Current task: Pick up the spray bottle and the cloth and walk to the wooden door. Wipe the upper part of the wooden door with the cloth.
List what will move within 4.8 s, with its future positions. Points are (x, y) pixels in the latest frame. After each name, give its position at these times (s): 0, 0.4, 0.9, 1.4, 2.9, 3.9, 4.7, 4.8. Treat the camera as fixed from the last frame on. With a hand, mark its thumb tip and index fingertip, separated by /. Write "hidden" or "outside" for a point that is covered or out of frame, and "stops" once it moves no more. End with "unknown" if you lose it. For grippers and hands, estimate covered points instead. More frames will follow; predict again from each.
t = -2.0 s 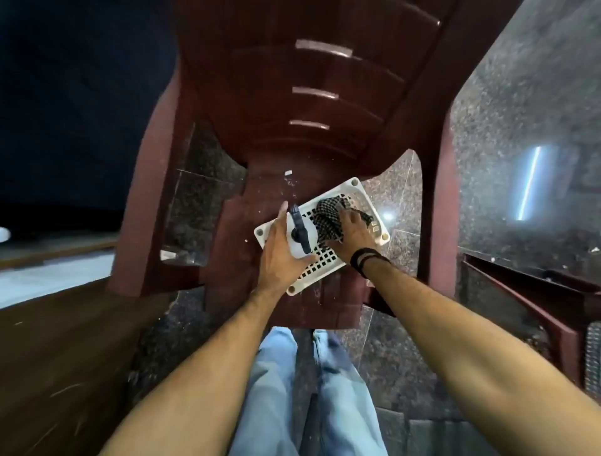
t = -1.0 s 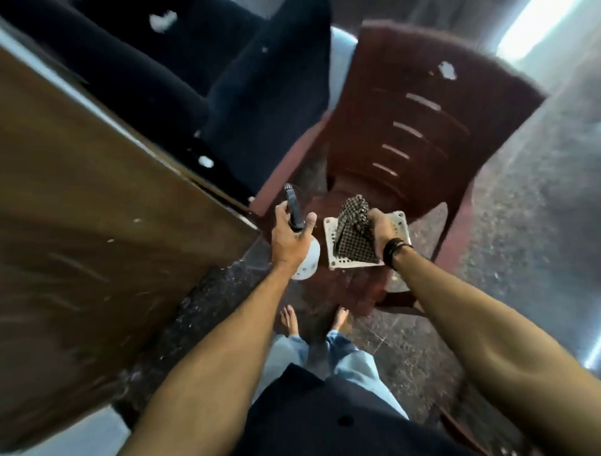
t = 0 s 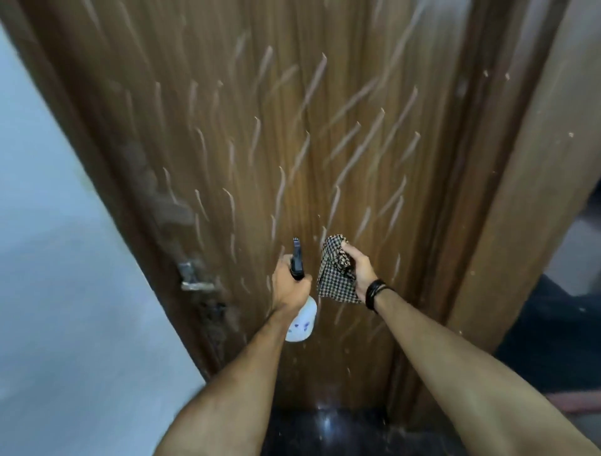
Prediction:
white spray bottle with black nozzle: (300, 306) (224, 180) (138, 51) outside outside outside outside outside
black and beige checkered cloth: (336, 269) (259, 112) outside outside outside outside outside outside
left hand: (306, 281)/(303, 271) (231, 140)/(224, 130) outside outside outside outside outside outside
right hand: (336, 244)/(329, 253) (252, 75)/(257, 99) outside outside outside outside outside outside

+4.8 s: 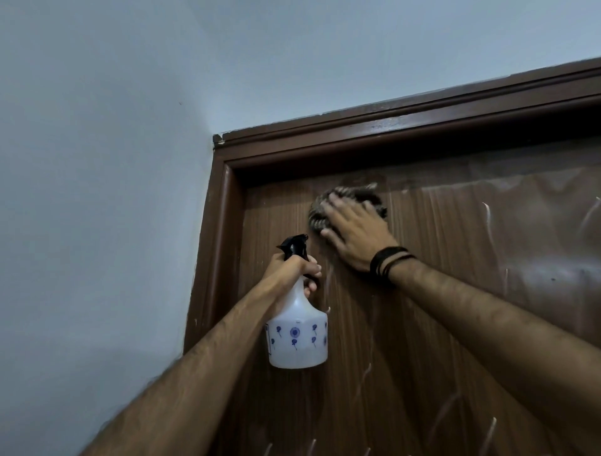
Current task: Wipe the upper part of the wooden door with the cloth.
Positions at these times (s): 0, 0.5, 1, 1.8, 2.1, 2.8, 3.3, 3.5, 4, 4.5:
white spray bottle with black nozzle: (297, 312) (287, 302) (280, 299) (227, 295) (231, 296) (287, 306) (373, 316) (412, 324) (436, 298) (397, 277)
black and beige checkered cloth: (346, 209) (369, 191) (329, 193) (275, 199) (277, 234) (353, 222) (486, 190) (528, 194) (495, 232) (442, 195)
left hand: (317, 270)/(319, 266) (310, 259)/(312, 255) (302, 259)/(304, 255) (249, 254)/(251, 252) (247, 257)/(253, 254) (308, 269)/(310, 263) (394, 276)/(391, 268) (433, 278)/(435, 274) (452, 255)/(455, 254) (417, 240)/(418, 235)
right hand: (327, 229)/(327, 201) (340, 205)/(351, 181) (312, 206)/(316, 182) (250, 209)/(255, 184) (252, 251)/(248, 221) (338, 236)/(331, 211) (466, 195)/(480, 165) (506, 195)/(521, 166) (471, 245)/(468, 215) (410, 202)/(415, 173)

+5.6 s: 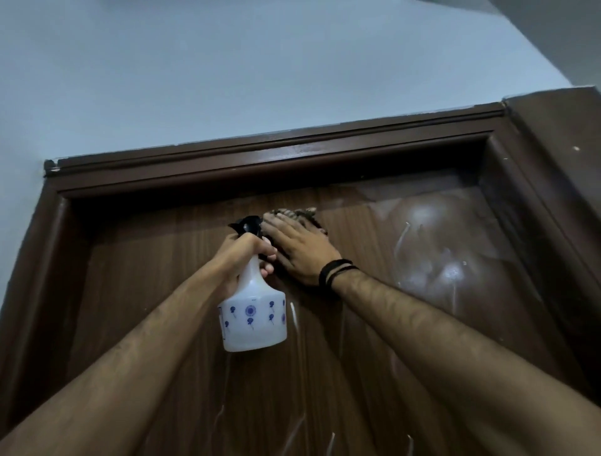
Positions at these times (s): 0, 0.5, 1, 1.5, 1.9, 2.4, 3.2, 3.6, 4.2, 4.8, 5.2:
white spray bottle with black nozzle: (252, 293) (328, 299) (411, 296) (395, 272) (365, 259) (367, 257) (428, 277) (430, 317) (460, 397) (472, 444) (480, 448)
black and beige checkered cloth: (297, 228) (393, 241) (465, 239) (419, 208) (404, 194) (399, 189) (473, 208) (469, 243) (476, 259) (469, 304) (442, 258)
left hand: (273, 254)/(276, 248) (348, 261)/(345, 254) (428, 263)/(430, 258) (402, 241)/(406, 237) (378, 228)/(380, 223) (381, 227)/(382, 221) (448, 247)/(445, 243) (449, 278)/(447, 267) (463, 341)/(466, 334) (468, 378)/(464, 362) (473, 377)/(469, 362)
right hand: (272, 248)/(265, 221) (383, 252)/(376, 225) (443, 246)/(443, 223) (397, 218)/(393, 194) (381, 200)/(382, 182) (387, 200)/(380, 182) (457, 215)/(458, 193) (450, 253)/(448, 225) (459, 271)/(454, 242) (458, 329)/(444, 295) (427, 280)/(417, 249)

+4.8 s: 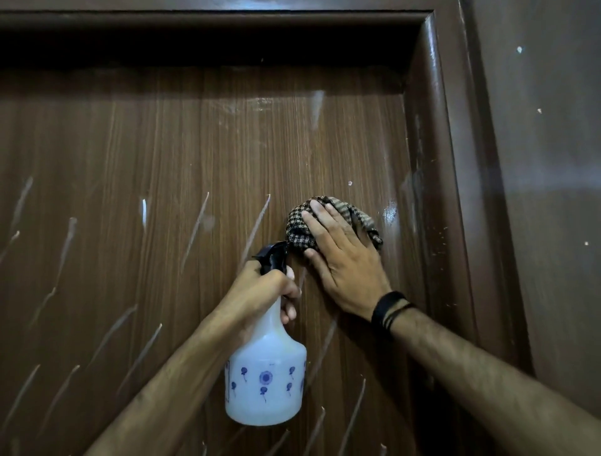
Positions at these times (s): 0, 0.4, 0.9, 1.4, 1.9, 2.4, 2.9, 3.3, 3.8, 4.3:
white spray bottle with black nozzle: (268, 347) (268, 350) (284, 360) (291, 405) (292, 442) (250, 447) (222, 423) (218, 405) (208, 394) (176, 400)
black and beige checkered cloth: (331, 225) (322, 173) (380, 173) (379, 216) (339, 278) (316, 301) (308, 242) (299, 182) (286, 196) (248, 260)
left hand: (295, 292)/(294, 277) (295, 291)/(295, 278) (312, 301)/(310, 288) (315, 343)/(314, 335) (311, 373)/(311, 358) (273, 374)/(274, 354) (244, 352)/(243, 336) (242, 340)/(242, 323) (234, 331)/(230, 318) (204, 332)/(203, 321)
right hand: (311, 248)/(309, 212) (297, 194)/(298, 159) (358, 180)/(372, 148) (353, 230)/(364, 194) (315, 302)/(319, 260) (294, 330)/(289, 287) (286, 262)/(292, 222) (270, 195)/(280, 162) (262, 211)/(269, 176) (228, 288)/(225, 247)

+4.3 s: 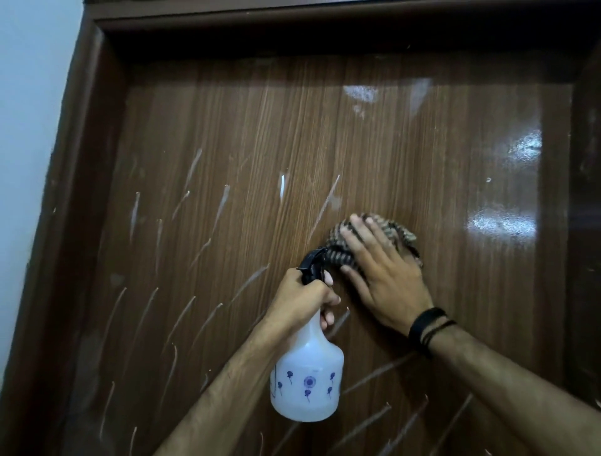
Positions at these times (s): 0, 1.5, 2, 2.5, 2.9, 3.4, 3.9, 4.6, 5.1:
white spray bottle with black nozzle: (308, 348) (265, 285) (236, 298) (174, 331) (174, 310) (165, 301) (152, 289) (130, 254) (101, 284)
black and beige checkered cloth: (371, 242) (334, 167) (307, 175) (262, 221) (258, 194) (252, 165) (236, 195) (221, 164) (184, 209)
left hand: (331, 298)/(334, 288) (288, 234)/(280, 228) (261, 249)/(256, 243) (207, 282)/(202, 276) (206, 265)/(199, 258) (196, 258)/(194, 246) (183, 244)/(176, 237) (165, 215)/(157, 205) (138, 238)/(136, 231)
right hand: (349, 264)/(350, 226) (310, 187)/(315, 154) (284, 193)/(289, 160) (241, 239)/(245, 205) (234, 214)/(239, 181) (226, 181)/(233, 152) (212, 214)/(217, 183) (195, 177)/(209, 148) (169, 228)/(175, 197)

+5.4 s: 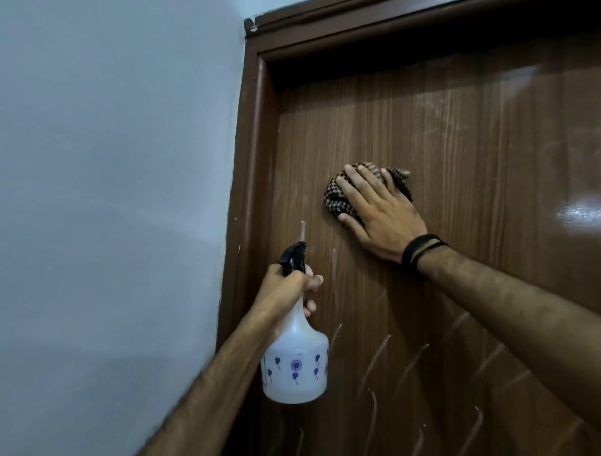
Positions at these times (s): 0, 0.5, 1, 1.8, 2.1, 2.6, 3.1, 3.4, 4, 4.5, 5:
white spray bottle with black nozzle: (295, 337) (288, 349) (278, 367) (261, 379) (255, 408) (259, 446) outside outside outside outside outside
black and beige checkered cloth: (365, 191) (340, 193) (321, 213) (315, 200) (295, 287) (320, 252) (323, 295) (309, 347) (288, 384) (287, 362) (448, 338)
left hand: (320, 280)/(316, 276) (315, 290)/(310, 287) (304, 314)/(300, 307) (287, 322)/(281, 313) (282, 347)/(275, 339) (288, 382)/(281, 369) (297, 420)/(293, 412) (287, 435)/(282, 423) (274, 451)/(267, 440) outside/(266, 449) outside/(353, 445)
right hand: (345, 214)/(346, 180) (319, 213)/(323, 182) (304, 235)/(305, 203) (293, 220)/(297, 189) (281, 309)/(275, 275) (303, 275)/(302, 242) (308, 319)/(305, 282) (299, 371)/(287, 334) (278, 414)/(265, 377) (274, 383)/(265, 349) (430, 346)/(448, 314)

